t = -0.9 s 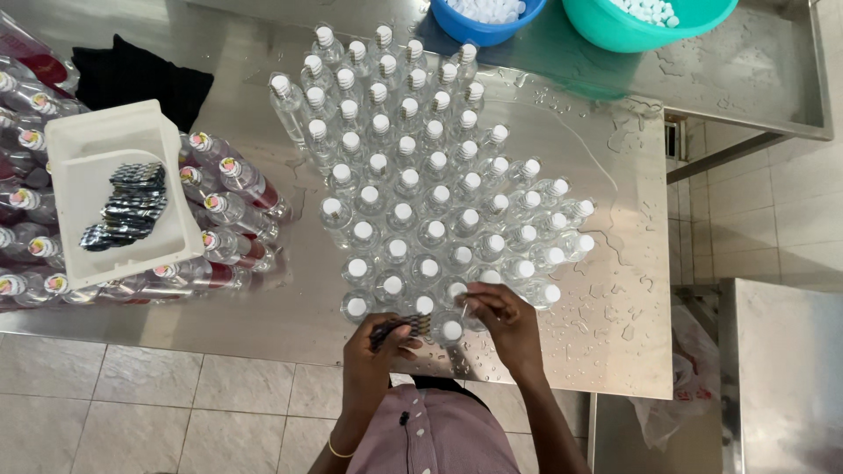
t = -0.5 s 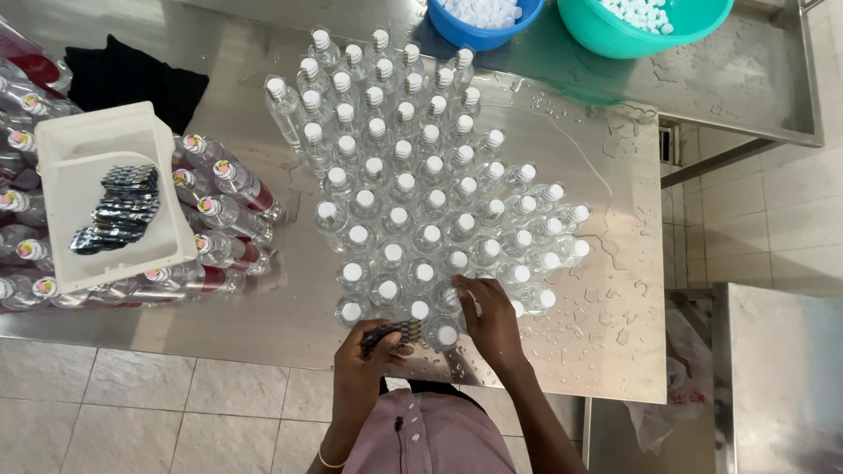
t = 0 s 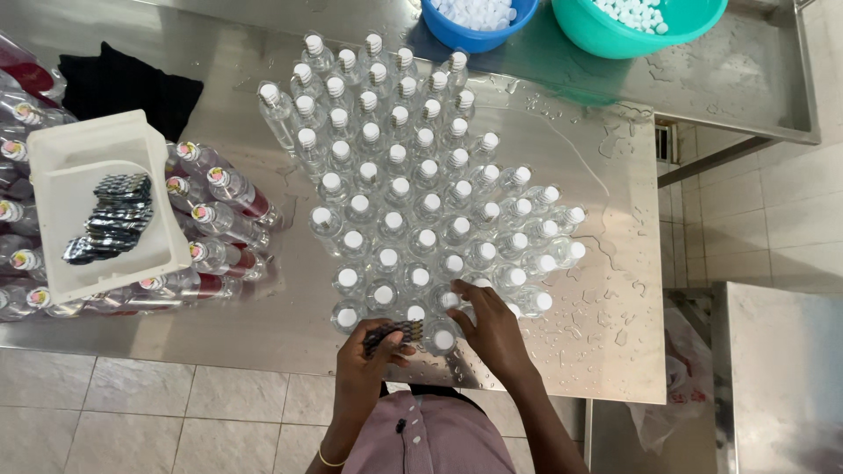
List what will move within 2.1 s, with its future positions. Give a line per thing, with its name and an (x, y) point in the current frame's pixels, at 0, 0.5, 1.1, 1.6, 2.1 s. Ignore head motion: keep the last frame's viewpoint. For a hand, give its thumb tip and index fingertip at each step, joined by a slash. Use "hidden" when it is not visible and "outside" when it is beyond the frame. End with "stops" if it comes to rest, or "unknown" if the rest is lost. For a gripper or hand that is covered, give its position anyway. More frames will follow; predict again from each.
bunch of dark printed plastic cap seals: (394, 333) (397, 333) (417, 333) (428, 333) (434, 326)
left hand: (398, 331)/(398, 327) (400, 331)/(400, 329) (423, 333)/(420, 329) (432, 337)/(428, 335) (427, 319)/(427, 317)
right hand: (449, 311)/(454, 287) (452, 316)/(452, 296) (441, 334)/(457, 328) (461, 332)/(463, 313) (473, 334)/(472, 317)

